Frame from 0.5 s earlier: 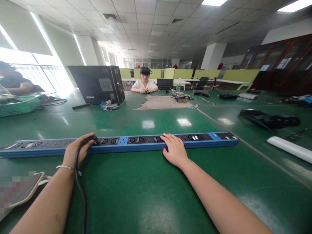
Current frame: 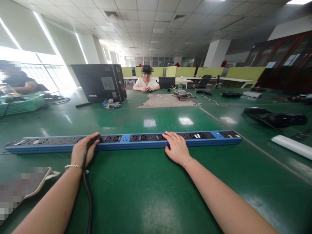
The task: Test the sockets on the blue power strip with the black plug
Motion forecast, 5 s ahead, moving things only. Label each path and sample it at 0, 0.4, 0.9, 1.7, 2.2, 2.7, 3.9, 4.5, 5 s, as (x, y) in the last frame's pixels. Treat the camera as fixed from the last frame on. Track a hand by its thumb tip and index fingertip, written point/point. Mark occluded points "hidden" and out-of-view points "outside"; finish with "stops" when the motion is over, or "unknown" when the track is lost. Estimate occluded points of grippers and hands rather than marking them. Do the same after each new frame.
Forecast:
black plug with cord: (97, 138) (97, 138) (97, 138) (96, 139) (96, 139) (96, 138) (123, 136) (125, 138) (126, 138)
left hand: (99, 140)/(97, 134) (99, 141)/(97, 134) (98, 141)/(97, 134) (98, 141)/(97, 134) (98, 141)/(97, 134) (99, 141)/(98, 134) (124, 138)/(125, 131) (126, 140)/(128, 133) (126, 140)/(128, 133)
right hand: (168, 146)/(163, 135) (168, 146)/(163, 135) (168, 146)/(163, 136) (168, 146)/(163, 136) (167, 146)/(163, 136) (167, 146)/(163, 136) (167, 146)/(163, 136) (139, 156)/(135, 147) (101, 163)/(106, 160)

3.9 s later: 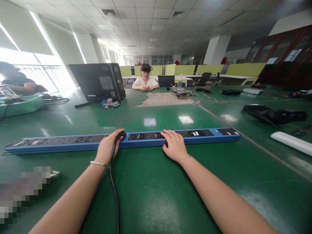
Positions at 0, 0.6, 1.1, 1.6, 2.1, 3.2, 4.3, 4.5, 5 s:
black plug with cord: (121, 135) (123, 136) (124, 136) (123, 137) (122, 137) (122, 134) (152, 126) (161, 125) (153, 131)
right hand: (166, 144)/(161, 134) (137, 155)/(133, 146) (98, 162)/(104, 158) (103, 164)/(105, 160) (119, 152)/(117, 150) (138, 143)/(133, 138) (151, 128)/(151, 122) (159, 125)/(161, 122) (150, 131)/(149, 127)

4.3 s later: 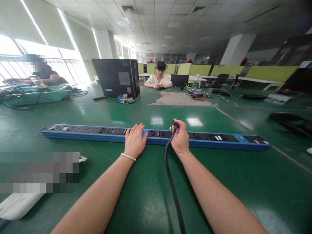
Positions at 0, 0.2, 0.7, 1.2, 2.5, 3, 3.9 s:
black plug with cord: (175, 125) (184, 125) (175, 130) (173, 132) (171, 134) stops
right hand: (174, 127)/(174, 121) (182, 125)/(183, 122) (172, 129)/(170, 125) (170, 131)/(168, 127) (170, 135)/(167, 132) (170, 136)/(167, 132) (171, 135)/(166, 129)

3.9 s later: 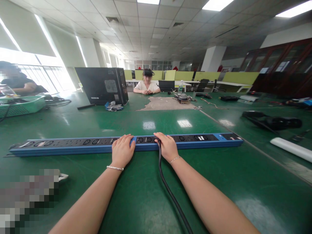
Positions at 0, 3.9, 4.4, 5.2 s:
smartphone in a light case: (27, 188) (125, 191) (284, 193) (295, 193)
left hand: (134, 141)/(134, 137) outside (181, 188)/(185, 176) (137, 145)/(134, 138)
right hand: (157, 140)/(153, 135) (132, 184)/(128, 186) (272, 178)/(261, 176) (286, 179)/(280, 181)

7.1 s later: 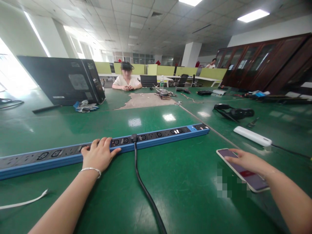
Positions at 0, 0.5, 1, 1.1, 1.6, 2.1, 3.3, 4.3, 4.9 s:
black plug with cord: (135, 138) (135, 138) (134, 137) (135, 136) (135, 135) (141, 124) (164, 126) (166, 129) (167, 128)
left hand: (119, 147)/(113, 139) (120, 145)/(113, 137) (124, 144)/(115, 135) (125, 144)/(120, 135) (127, 144)/(122, 135) stops

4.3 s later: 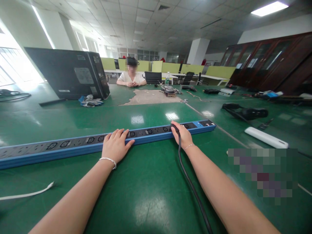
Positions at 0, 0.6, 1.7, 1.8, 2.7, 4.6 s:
black plug with cord: (174, 127) (174, 126) (190, 120) (193, 121) (195, 122) (203, 120)
right hand: (173, 128)/(170, 123) (172, 127)/(170, 124) (193, 119)/(187, 118) (194, 120)/(190, 119) (195, 121)/(193, 120) (204, 120)/(202, 119)

